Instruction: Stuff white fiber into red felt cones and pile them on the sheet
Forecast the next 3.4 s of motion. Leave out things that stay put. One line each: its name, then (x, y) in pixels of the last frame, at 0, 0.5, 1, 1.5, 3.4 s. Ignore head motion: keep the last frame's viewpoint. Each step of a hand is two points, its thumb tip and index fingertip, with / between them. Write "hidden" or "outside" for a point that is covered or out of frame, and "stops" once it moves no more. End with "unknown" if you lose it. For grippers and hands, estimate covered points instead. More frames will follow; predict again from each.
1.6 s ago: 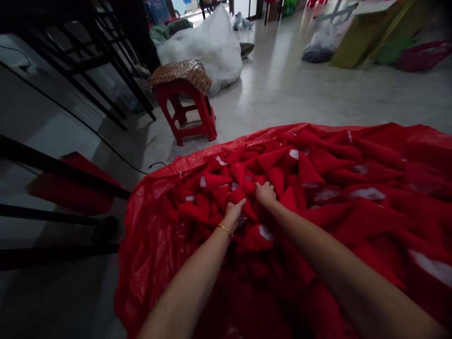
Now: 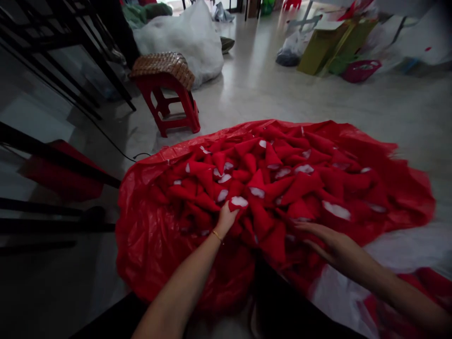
red felt cone: (238, 205) (246, 246) hidden hidden hidden
red felt cone: hidden hidden hidden (256, 229) outside
left hand: (242, 209)/(238, 201) (255, 253)/(256, 234) (238, 242)/(241, 235) (251, 213)/(259, 218) outside/(235, 331)
right hand: (312, 244)/(300, 231) (264, 250)/(262, 254) (337, 258)/(333, 254) (253, 221)/(253, 225) (222, 308)/(228, 305)

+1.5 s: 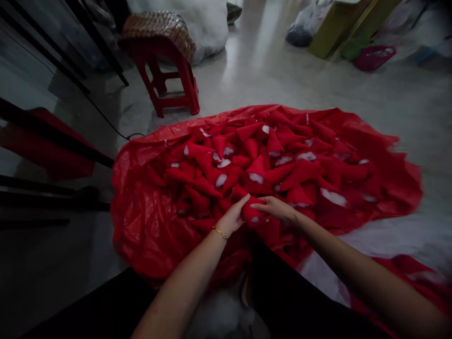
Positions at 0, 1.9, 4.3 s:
red felt cone: (253, 212) (219, 323) (218, 295)
left hand: (249, 196)/(256, 202) (231, 317)/(229, 299) (221, 285)/(223, 277)
right hand: (251, 204)/(251, 208) (218, 281)/(223, 278) (230, 326)/(216, 311)

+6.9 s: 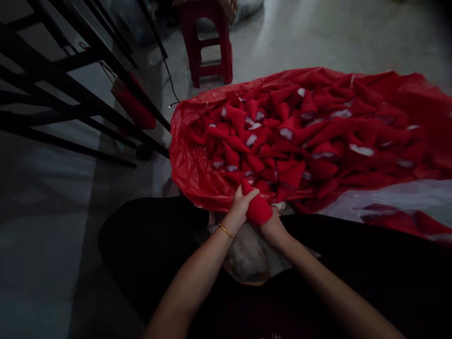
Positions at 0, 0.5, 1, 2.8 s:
left hand: (260, 191)/(253, 184) (253, 190)/(253, 192) (262, 198)/(257, 192) (245, 202)/(247, 204)

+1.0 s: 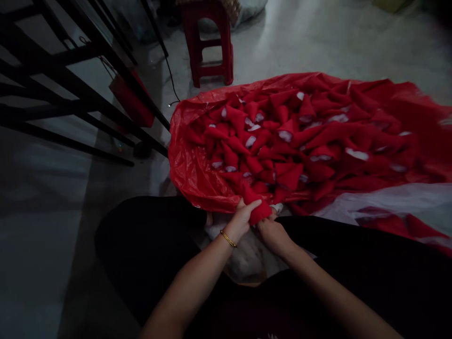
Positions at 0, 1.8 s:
left hand: (262, 199)/(256, 193) (243, 202)/(246, 204)

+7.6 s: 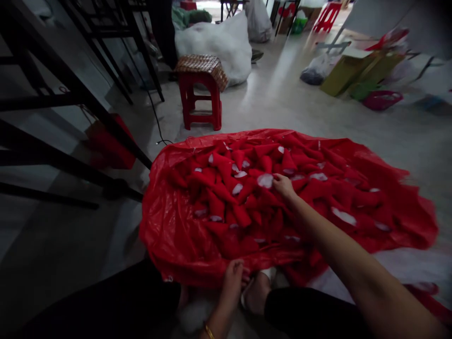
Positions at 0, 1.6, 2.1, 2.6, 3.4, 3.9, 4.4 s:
red felt cone: (267, 187) (237, 289) (201, 263) (230, 304) (236, 292) (243, 288) (243, 295)
left hand: (244, 261)/(242, 263) (246, 280)/(243, 273) (207, 252)/(204, 251) (237, 293)/(238, 288) (242, 276)/(242, 274) (230, 265)/(242, 267) (239, 274)/(246, 277)
right hand: (268, 181)/(265, 180) (242, 319)/(231, 291) unknown

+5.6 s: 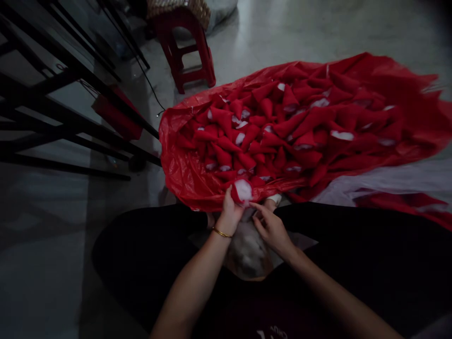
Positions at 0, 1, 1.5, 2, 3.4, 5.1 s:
red felt cone: (239, 193) (240, 194) (245, 196) (253, 202) hidden hidden
red felt cone: (340, 143) (340, 143) (340, 143) (340, 143) (336, 138) (238, 220)
right hand: (257, 217)/(250, 203) (251, 197)/(248, 197) (248, 211)/(243, 207) (242, 217)/(247, 221) (331, 137)/(337, 134) (269, 189)/(274, 191)

